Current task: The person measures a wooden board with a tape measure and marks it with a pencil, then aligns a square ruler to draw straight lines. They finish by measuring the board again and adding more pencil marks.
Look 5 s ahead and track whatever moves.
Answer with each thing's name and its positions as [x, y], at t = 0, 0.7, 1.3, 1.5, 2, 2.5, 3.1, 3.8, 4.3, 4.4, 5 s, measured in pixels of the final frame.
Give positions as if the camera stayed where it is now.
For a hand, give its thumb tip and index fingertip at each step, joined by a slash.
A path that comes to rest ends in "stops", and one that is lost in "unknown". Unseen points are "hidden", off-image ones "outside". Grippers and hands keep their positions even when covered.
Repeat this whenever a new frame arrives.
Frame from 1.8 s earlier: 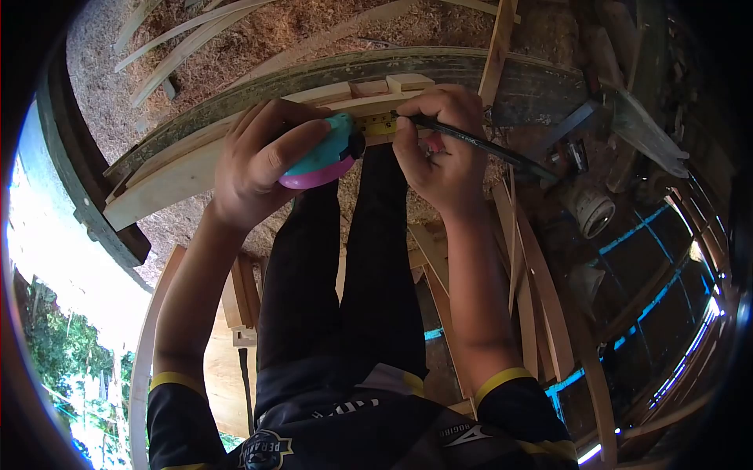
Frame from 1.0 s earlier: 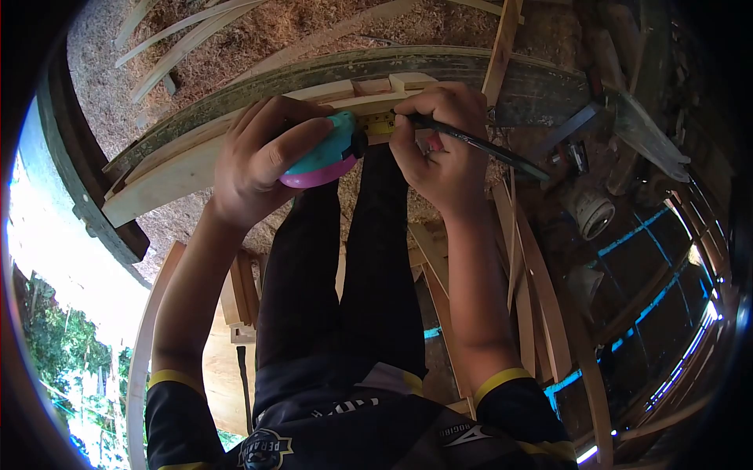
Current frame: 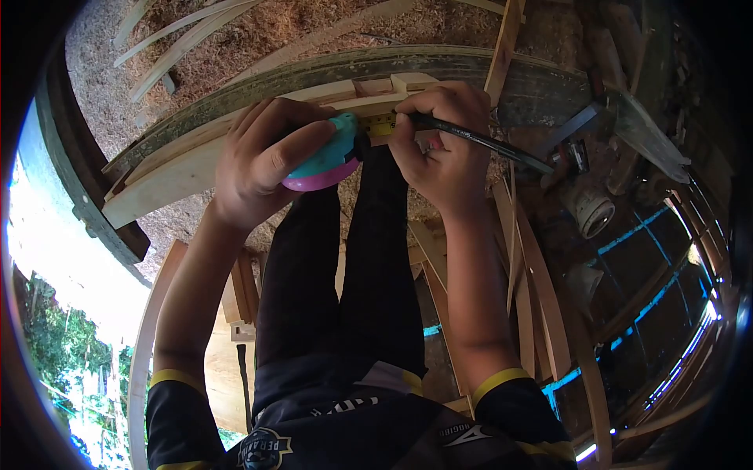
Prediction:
pink and teal tape measure: [324, 155] [324, 155] [319, 218] [314, 257] [348, 389] outside [527, 405] [538, 104] stops
black marking pen: [478, 139] [477, 138] [498, 242] [486, 279] [501, 385] [553, 440] [541, 410] [544, 147] [561, 159] [571, 171] [574, 218]
try square with red and black handle: [574, 125] [574, 125] [574, 125] [574, 125] [574, 125] [574, 125] [574, 125] [574, 125] [588, 115] [593, 121] [512, 189]
left hand: [330, 162]/[337, 122] [330, 163]/[336, 123] [333, 236]/[314, 209] [352, 281]/[313, 241] [386, 392]/[345, 380] outside [510, 458]/[502, 437] [435, 183]/[441, 179] [527, 160]/[528, 161] [518, 159]/[520, 159] [420, 250]/[403, 215]
right hand: [399, 120]/[408, 116] [398, 120]/[407, 114] [485, 159]/[487, 162] [472, 211]/[477, 213] [504, 379]/[510, 376] outside/[555, 456] [511, 437]/[551, 412] [548, 116]/[552, 114] [573, 141]/[561, 141] [588, 150]/[573, 148] [510, 205]/[557, 173]

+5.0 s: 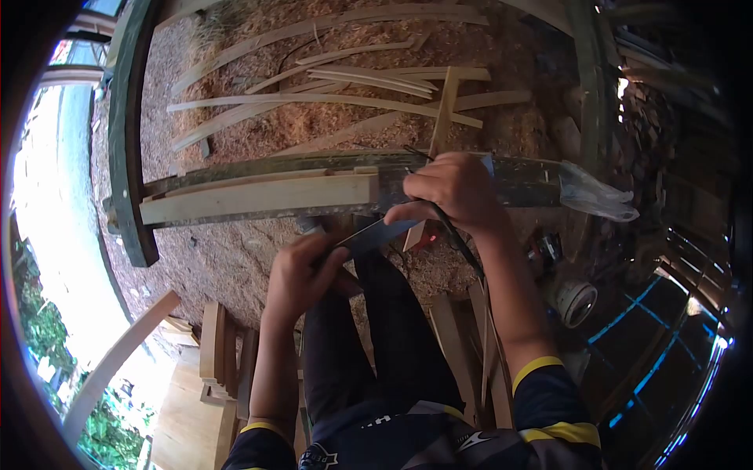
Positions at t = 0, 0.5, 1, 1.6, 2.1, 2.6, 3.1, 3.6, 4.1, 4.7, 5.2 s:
black marking pen: [449, 229] [401, 257] [406, 254] [409, 253] [414, 250] [408, 246] [406, 245] [401, 243] [408, 236] [379, 227] [381, 225]
try square with red and black handle: [406, 220] [291, 182] [313, 166] [319, 158] [328, 160] [330, 165] stops
left hand: [339, 250]/[334, 233] [289, 218]/[296, 223] [314, 207]/[302, 198] [329, 199]/[315, 143] [330, 204]/[327, 142] stops
right hand: [395, 221]/[427, 199] [375, 217]/[378, 215] [374, 213]/[377, 213] [382, 209]/[386, 210] [383, 207]/[388, 209] [381, 205]/[389, 202] [381, 205]/[388, 202] [380, 206]/[384, 200] [390, 187]/[395, 176] [353, 231]/[357, 191] [353, 230]/[360, 190]

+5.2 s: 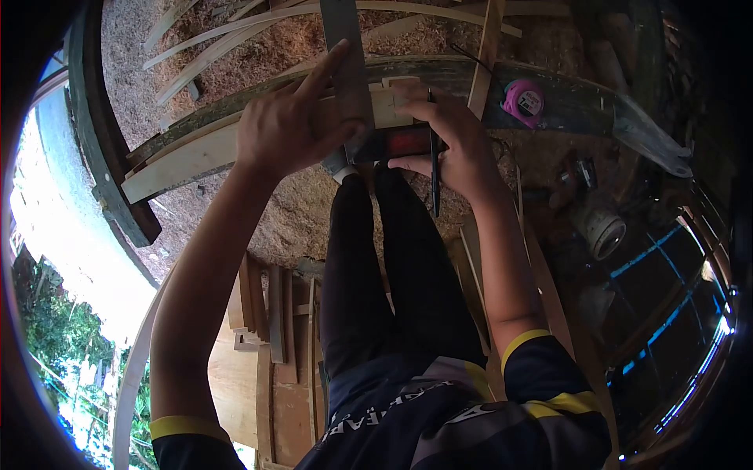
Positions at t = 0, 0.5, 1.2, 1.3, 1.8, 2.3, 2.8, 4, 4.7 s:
black marking pen: [434, 156] [434, 155] [435, 155] [435, 156] [433, 155] [431, 154] [431, 154] [470, 160] [446, 103]
right hand: [393, 164]/[401, 109] [392, 163]/[401, 108] [396, 162]/[400, 109] [395, 162]/[400, 110] [391, 163]/[398, 110] [389, 160]/[398, 118] [389, 160]/[399, 117] [399, 123]/[411, 78] [378, 102]/[387, 93]

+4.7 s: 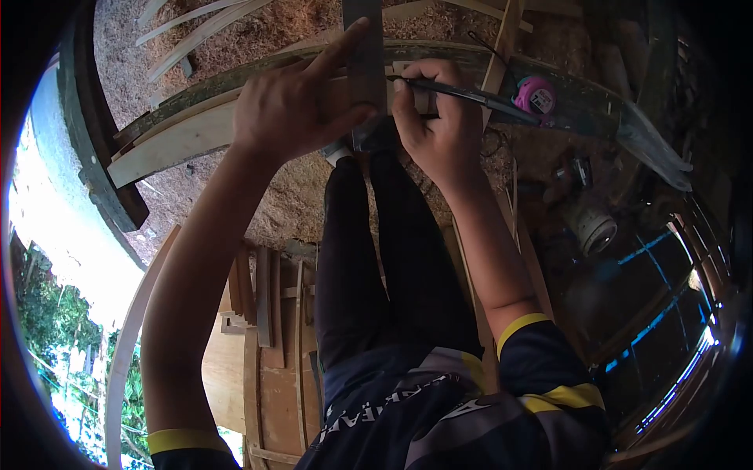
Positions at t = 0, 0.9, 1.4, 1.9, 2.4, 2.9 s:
black marking pen: [468, 96] [460, 102] [454, 110] [461, 93] [463, 76] [465, 82]
left hand: [357, 112]/[360, 27] [369, 112]/[368, 24] [371, 111]/[375, 25] [370, 114]/[371, 28] stops
right hand: [395, 88]/[406, 79] [395, 85]/[402, 78] [391, 110]/[397, 101] [394, 100]/[399, 95] [394, 83]/[401, 77] [394, 83]/[401, 76]

